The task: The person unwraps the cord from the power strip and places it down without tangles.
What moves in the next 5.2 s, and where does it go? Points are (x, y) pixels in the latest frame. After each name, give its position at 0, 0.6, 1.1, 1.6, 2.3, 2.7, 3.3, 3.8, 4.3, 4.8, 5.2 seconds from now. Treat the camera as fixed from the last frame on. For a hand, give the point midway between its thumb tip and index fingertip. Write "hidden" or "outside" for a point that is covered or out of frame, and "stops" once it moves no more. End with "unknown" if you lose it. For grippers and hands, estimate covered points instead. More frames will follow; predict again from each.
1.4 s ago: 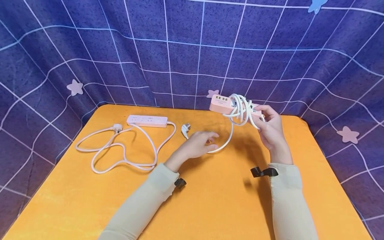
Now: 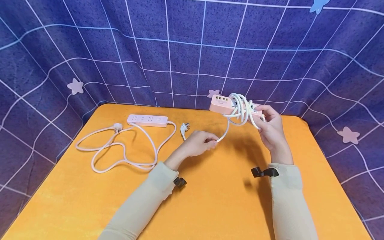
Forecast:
left hand: (213, 143) (212, 137) (210, 132) (209, 128) (207, 113) (208, 108) (208, 95) (210, 96) (204, 100) (193, 103) (181, 125)
right hand: (249, 114) (249, 114) (249, 114) (249, 114) (251, 113) (252, 112) (252, 113) (253, 112) (255, 112) stops

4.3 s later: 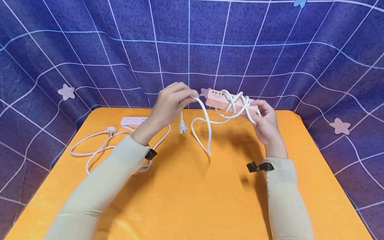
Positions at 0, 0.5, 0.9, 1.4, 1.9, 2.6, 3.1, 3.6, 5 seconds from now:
left hand: (193, 99) (183, 102) (173, 125) (162, 139) (162, 139) (172, 132) (189, 114) (194, 113) (197, 117)

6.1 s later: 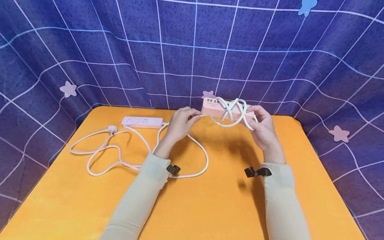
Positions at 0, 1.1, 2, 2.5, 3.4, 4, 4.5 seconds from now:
pink power strip with white cord: (228, 110) (230, 110) (232, 108) (234, 107) (236, 106) stops
left hand: (197, 116) (203, 95) (208, 87) (206, 99) (198, 137) (199, 146) (194, 150)
right hand: (242, 114) (243, 114) (245, 113) (247, 112) stops

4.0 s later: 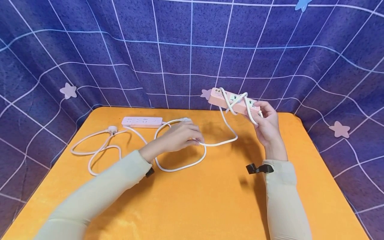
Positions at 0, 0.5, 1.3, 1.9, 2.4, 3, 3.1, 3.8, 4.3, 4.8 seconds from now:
left hand: (198, 145) (193, 149) (179, 153) (196, 143) (210, 134) (217, 145) (217, 145) (214, 135) (210, 124) (208, 115)

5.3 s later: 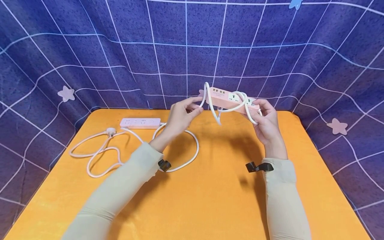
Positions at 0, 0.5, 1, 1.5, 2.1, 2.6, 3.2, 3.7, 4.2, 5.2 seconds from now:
left hand: (199, 104) (202, 103) (198, 113) (195, 141) (195, 167) (191, 178) (190, 180) (198, 166) (211, 144) (222, 129)

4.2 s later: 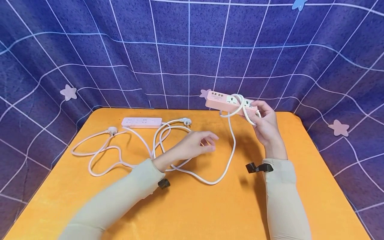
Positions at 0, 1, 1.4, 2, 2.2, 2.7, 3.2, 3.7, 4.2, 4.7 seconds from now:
left hand: (213, 144) (224, 129) (222, 130) (211, 118) (206, 112) (201, 99) (198, 95) (198, 106) (196, 124) (191, 139)

